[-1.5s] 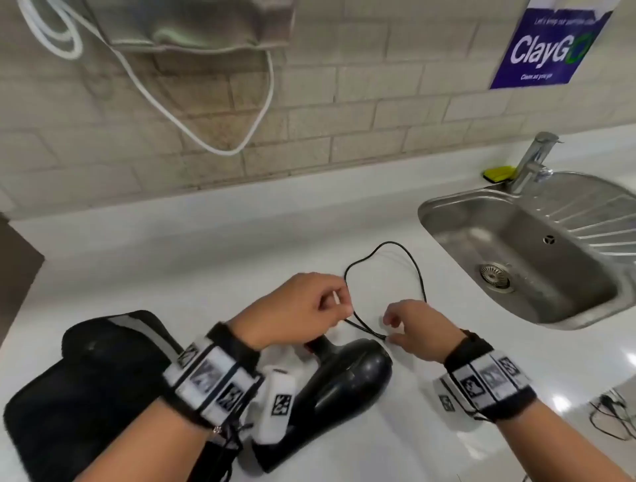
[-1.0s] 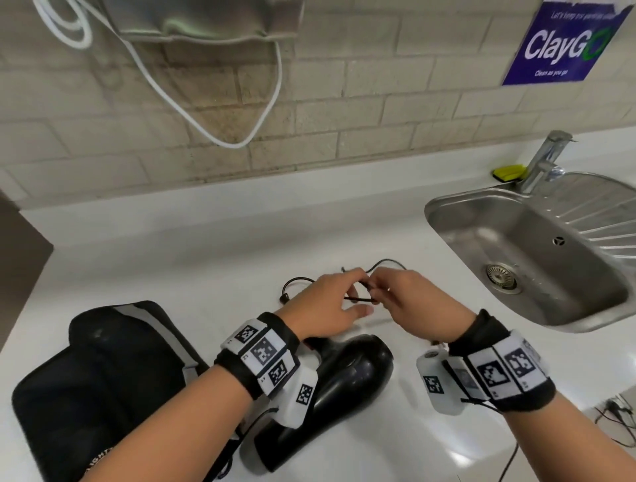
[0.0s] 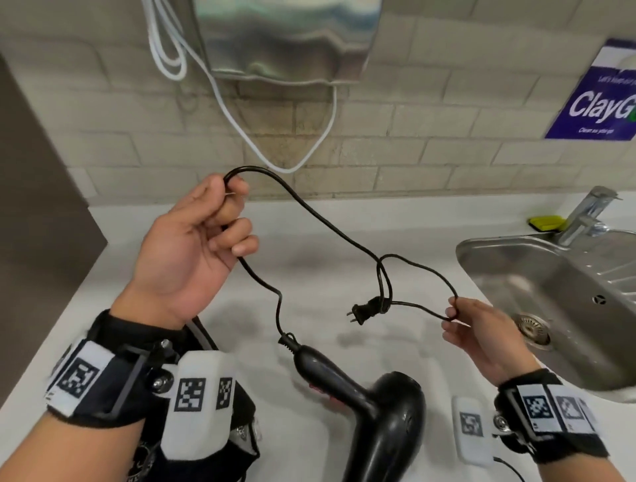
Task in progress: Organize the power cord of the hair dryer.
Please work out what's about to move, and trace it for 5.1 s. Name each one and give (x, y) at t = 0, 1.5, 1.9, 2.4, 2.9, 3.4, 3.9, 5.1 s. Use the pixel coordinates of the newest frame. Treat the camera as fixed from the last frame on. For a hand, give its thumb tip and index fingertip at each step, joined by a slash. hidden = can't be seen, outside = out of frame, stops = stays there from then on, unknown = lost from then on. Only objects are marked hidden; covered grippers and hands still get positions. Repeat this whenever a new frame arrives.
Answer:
black hair dryer: (380, 419) (358, 404) (358, 404) (361, 412) (373, 407) (327, 386) (317, 386) (320, 393)
black power cord with plug: (343, 238) (353, 257) (323, 276) (331, 242) (426, 207) (444, 219) (328, 343) (328, 286)
left hand: (223, 181)/(241, 192) (286, 247)/(264, 273) (256, 207)/(245, 233) (306, 91)/(313, 126) (340, 177)/(327, 228) (339, 248)/(332, 285) (275, 233)/(289, 247) (299, 255)/(330, 285)
right hand: (456, 301)/(450, 301) (464, 217)/(446, 224) (411, 290)/(404, 300) (352, 223)/(376, 173) outside/(417, 22) (485, 117)/(460, 140) (354, 379)/(338, 353) (349, 272)/(335, 290)

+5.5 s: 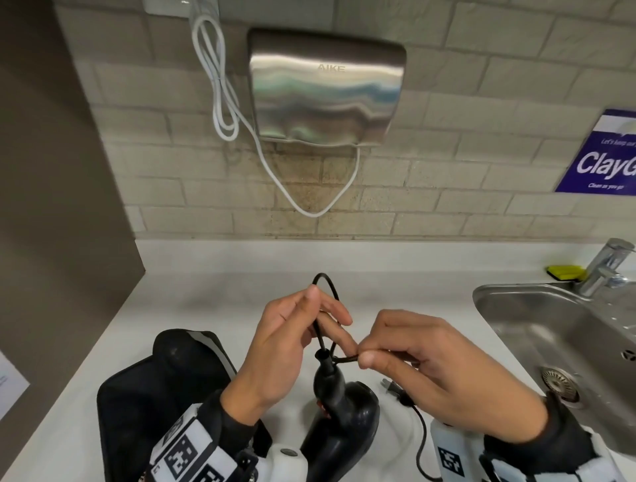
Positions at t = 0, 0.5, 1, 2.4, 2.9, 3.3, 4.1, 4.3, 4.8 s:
black hair dryer: (342, 422) (344, 431) (339, 428) (338, 435) (335, 440) (329, 438) (332, 439) (333, 437) (327, 429)
black power cord with plug: (343, 348) (349, 327) (351, 323) (369, 342) (353, 348) (334, 332) (341, 332) (336, 326) (314, 322)
left hand: (316, 286)/(347, 321) (338, 306)/(350, 357) (331, 303)/(347, 339) (343, 324)/(377, 326) (347, 321)/(374, 322) (317, 314)/(344, 302) (312, 313)/(345, 302) (314, 313)/(346, 301) (286, 308)/(315, 292)
right hand: (361, 354)/(354, 368) (354, 307)/(353, 297) (361, 302)/(350, 324) (367, 327)/(365, 320) (364, 315)/(355, 316) (354, 416)/(351, 407) (379, 394)/(396, 333) (343, 369)/(355, 320) (367, 390)/(363, 390)

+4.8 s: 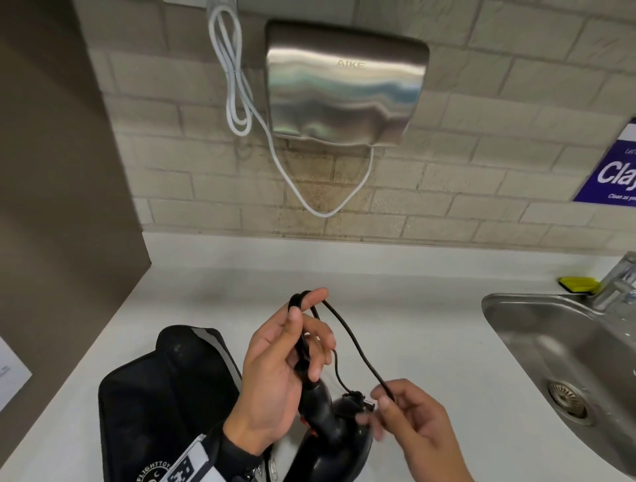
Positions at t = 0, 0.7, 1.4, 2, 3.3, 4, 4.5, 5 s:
black hair dryer: (332, 439) (341, 447) (342, 456) (335, 449) (336, 465) (337, 451) (340, 454) (333, 457)
black power cord with plug: (323, 328) (351, 340) (358, 345) (331, 335) (372, 361) (375, 368) (374, 374) (358, 369)
left hand: (295, 313)/(325, 297) (355, 341)/(377, 318) (354, 346)/(385, 330) (316, 332)/(346, 310) (362, 365)/(376, 393) (351, 355)/(365, 383) (352, 367)/(352, 397) (341, 363)/(345, 391)
right hand: (375, 400)/(370, 400) (375, 392)/(368, 383) (387, 320)/(376, 337) (390, 399)/(384, 394) (394, 356)/(365, 327) (400, 346)/(390, 374) (404, 340)/(395, 330) (365, 374)/(356, 357)

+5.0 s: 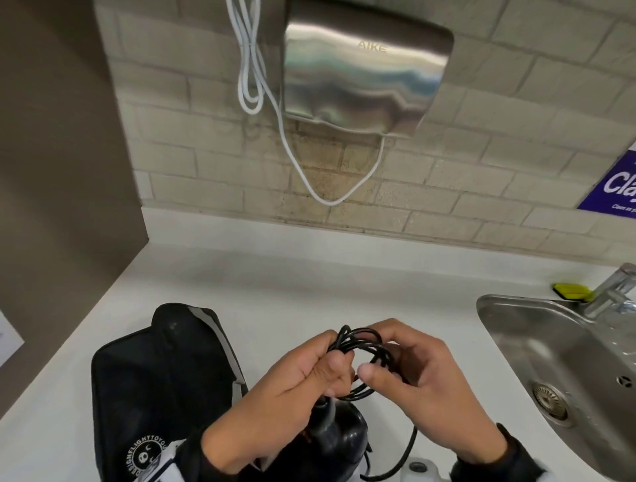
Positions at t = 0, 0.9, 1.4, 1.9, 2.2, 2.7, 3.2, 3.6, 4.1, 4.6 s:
black hair dryer: (332, 442) (329, 440) (337, 445) (329, 437) (333, 437) (339, 443) (327, 438) (338, 443) (350, 440) (350, 429)
black power cord with plug: (361, 358) (351, 348) (353, 345) (344, 337) (345, 336) (366, 330) (335, 325) (356, 342) (369, 354) (362, 347)
left hand: (346, 351)/(346, 379) (334, 324)/(351, 341) (343, 327)/(352, 340) (326, 313)/(334, 330) (327, 315)/(335, 326) (335, 332)/(354, 323) (317, 312)/(325, 325) (346, 323)/(349, 342) (377, 355)/(361, 368) (351, 333)/(368, 349)
right hand: (367, 364)/(358, 346) (349, 375)/(370, 343) (350, 380)/(348, 372) (415, 443)/(435, 454) (475, 395)/(462, 400) (414, 307)/(427, 299) (499, 333)/(439, 314) (385, 376)/(385, 355) (369, 308)/(362, 318) (354, 349)/(354, 322)

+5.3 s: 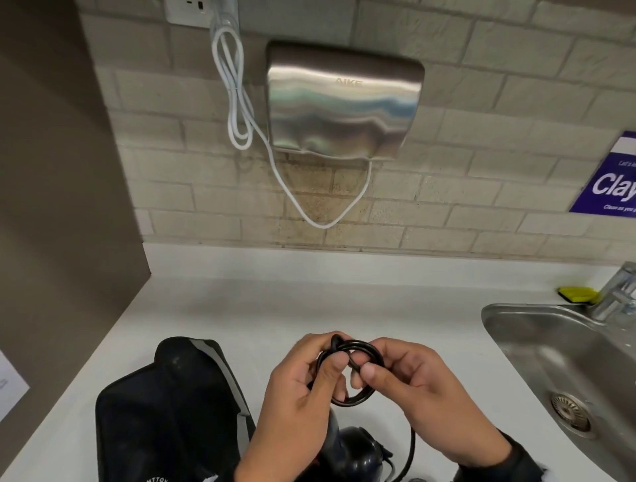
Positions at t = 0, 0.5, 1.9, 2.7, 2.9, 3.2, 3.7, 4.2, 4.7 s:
black hair dryer: (350, 455) (344, 454) (349, 464) (344, 459) (343, 460) (353, 464) stops
black power cord with plug: (349, 372) (347, 354) (339, 344) (329, 342) (329, 344) (346, 350) (363, 365) (371, 378) (359, 369)
left hand: (349, 354)/(356, 346) (337, 341)/(359, 345) (324, 332)/(328, 339) (319, 337)/(327, 328) (324, 336)/(333, 324) (338, 344)/(345, 344) (355, 365)/(356, 357) (371, 370)/(359, 381) (358, 366)/(366, 367)
right hand: (364, 368)/(355, 372) (359, 358)/(359, 350) (373, 398)/(427, 369) (531, 354)/(456, 340) (497, 372)/(457, 369) (380, 381)/(379, 358) (367, 326)/(362, 339) (359, 329)/(359, 329) (362, 377)/(361, 366)

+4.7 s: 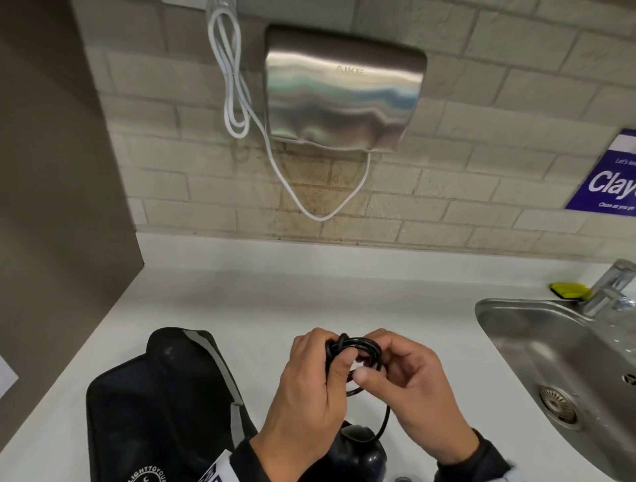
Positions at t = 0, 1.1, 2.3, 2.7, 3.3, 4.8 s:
black power cord with plug: (355, 362) (343, 348) (348, 349) (338, 346) (341, 347) (362, 369)
left hand: (355, 359)/(362, 360) (335, 330)/(349, 332) (344, 334)/(349, 333) (328, 325)/(336, 321) (337, 330)/(344, 322) (360, 348)/(362, 348)
right hand: (358, 369)/(357, 359) (350, 351)/(352, 345) (414, 431)/(441, 357) (489, 373)/(427, 329) (400, 394)/(364, 348) (385, 317)/(384, 326)

